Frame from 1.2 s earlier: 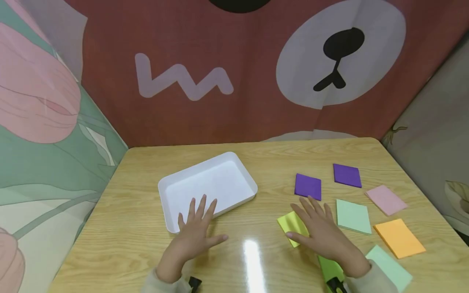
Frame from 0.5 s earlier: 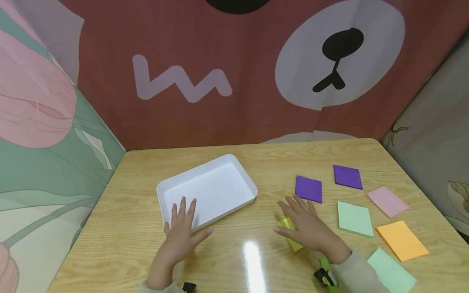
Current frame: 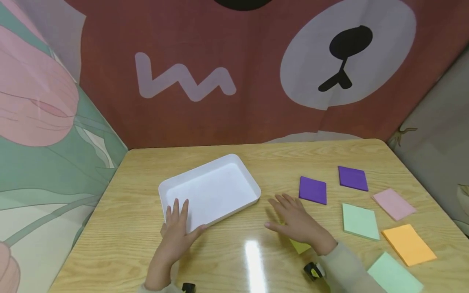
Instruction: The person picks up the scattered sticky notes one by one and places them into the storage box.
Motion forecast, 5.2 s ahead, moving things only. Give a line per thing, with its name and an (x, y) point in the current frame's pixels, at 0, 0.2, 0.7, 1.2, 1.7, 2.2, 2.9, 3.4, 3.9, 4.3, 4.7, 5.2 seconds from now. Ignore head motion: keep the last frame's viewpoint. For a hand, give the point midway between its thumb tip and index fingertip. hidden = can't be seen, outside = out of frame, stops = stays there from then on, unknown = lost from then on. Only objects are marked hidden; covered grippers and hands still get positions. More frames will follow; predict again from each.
white plastic storage tray: (210, 192) (210, 192) (210, 192) (210, 192) (215, 198) (220, 204) (226, 215) (231, 220) stops
yellow sticky note pad: (300, 243) (300, 243) (300, 243) (300, 243) (300, 243) (300, 243) (300, 243) (300, 243) (300, 243) (319, 223) stops
left hand: (197, 213) (192, 213) (184, 212) (171, 210) (168, 214) (171, 218) (176, 223) (180, 225) (183, 223) unknown
right hand: (270, 211) (265, 210) (256, 206) (255, 203) (260, 212) (269, 222) (276, 238) (282, 245) (297, 234) (301, 234) (305, 233) (310, 232)

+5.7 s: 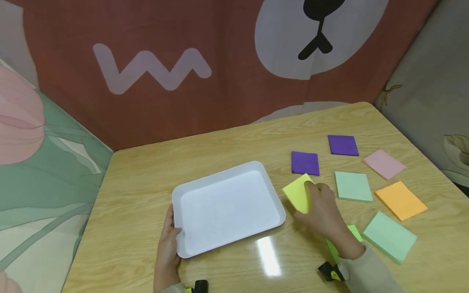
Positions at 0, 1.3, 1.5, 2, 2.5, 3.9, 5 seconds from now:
yellow sticky note pad: (300, 194) (254, 199) (250, 200) (233, 209) (225, 213) (213, 222) (211, 230)
right hand: (304, 197) (261, 204) (257, 205) (239, 215) (231, 218) (219, 229) (215, 232)

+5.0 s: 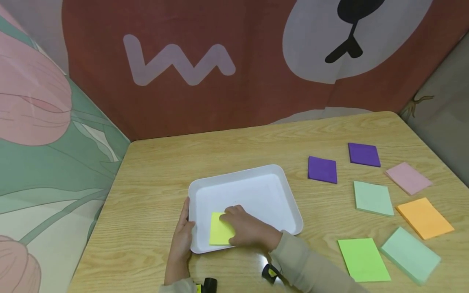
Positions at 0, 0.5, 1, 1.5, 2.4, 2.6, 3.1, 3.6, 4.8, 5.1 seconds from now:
right hand: (227, 231) (234, 226) (247, 216) (260, 210) (282, 203) (289, 198) (299, 197) (312, 198) (334, 218) (337, 225)

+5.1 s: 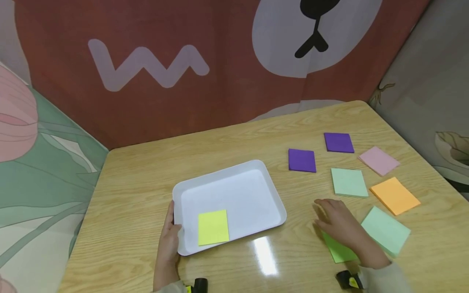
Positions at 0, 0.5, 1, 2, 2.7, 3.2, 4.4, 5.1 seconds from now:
lime green sticky note pad: (341, 246) (341, 246) (341, 241) (327, 229) (317, 219) (323, 216) (325, 220) (335, 219)
right hand: (318, 212) (324, 224) (328, 239) (324, 234) (322, 236) (322, 234) (326, 232) (329, 229)

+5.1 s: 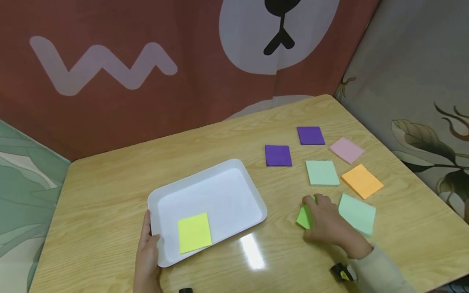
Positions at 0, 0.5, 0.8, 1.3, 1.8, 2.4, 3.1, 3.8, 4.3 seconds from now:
lime green sticky note pad: (309, 214) (305, 211) (298, 208) (292, 203) (286, 201) (283, 198) (275, 197) (266, 196) (260, 196)
right hand: (307, 220) (303, 215) (294, 212) (291, 206) (285, 202) (281, 200) (272, 199) (262, 198) (257, 199)

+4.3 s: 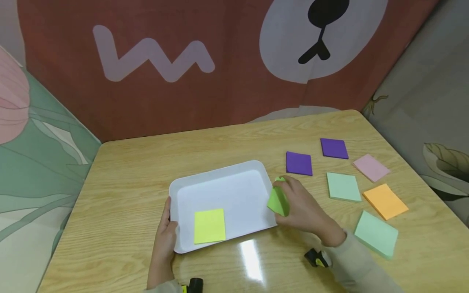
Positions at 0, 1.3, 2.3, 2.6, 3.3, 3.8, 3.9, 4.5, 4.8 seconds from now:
lime green sticky note pad: (281, 199) (268, 201) (256, 202) (253, 204) (243, 206) (239, 209) (237, 210) (229, 214) (221, 217)
right hand: (277, 201) (264, 203) (253, 206) (249, 208) (240, 210) (235, 214) (233, 215) (224, 219) (218, 223)

